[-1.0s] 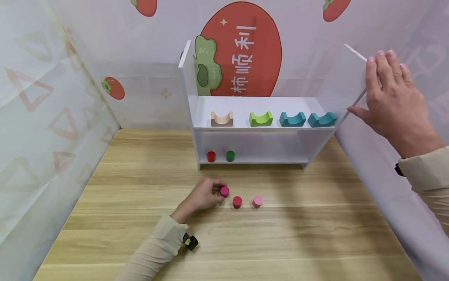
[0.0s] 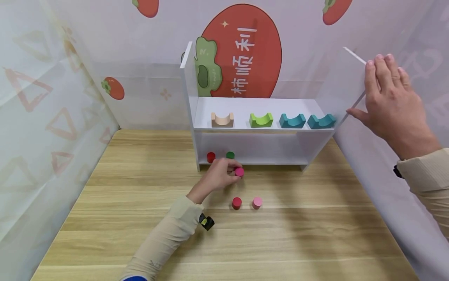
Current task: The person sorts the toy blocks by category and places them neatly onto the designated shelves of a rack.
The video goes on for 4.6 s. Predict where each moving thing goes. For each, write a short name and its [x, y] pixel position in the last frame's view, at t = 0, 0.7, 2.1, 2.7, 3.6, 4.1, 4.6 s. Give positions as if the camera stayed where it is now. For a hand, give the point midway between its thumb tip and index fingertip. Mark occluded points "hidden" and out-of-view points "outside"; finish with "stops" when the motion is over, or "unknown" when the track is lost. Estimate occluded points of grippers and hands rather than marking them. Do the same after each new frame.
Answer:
magenta cylinder block: [239, 173] [251, 155] stops
red cylinder block: [236, 203] [236, 203] [236, 203] [236, 203] [237, 202] [243, 194] [255, 173]
left hand: [242, 175] [253, 157] [249, 157] [237, 180] [239, 207] [245, 196] [258, 176]

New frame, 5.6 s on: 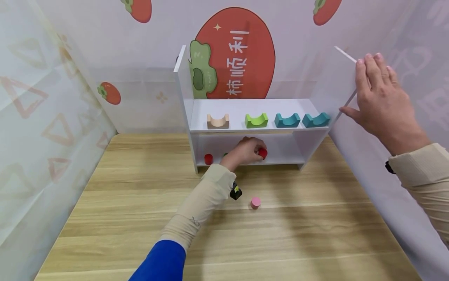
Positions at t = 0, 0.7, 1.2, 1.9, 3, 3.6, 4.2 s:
light pink cylinder block: [255, 203] [255, 203] [255, 203] [255, 203] [265, 191] [280, 163] [283, 155]
left hand: [265, 155] [266, 158] [267, 156] [260, 194] [268, 194] [284, 168] [285, 158]

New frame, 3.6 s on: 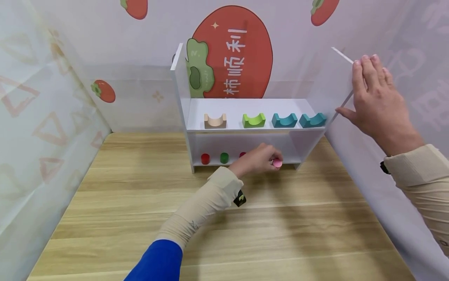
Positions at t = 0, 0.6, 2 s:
left hand: [281, 168] [282, 157] [279, 156]

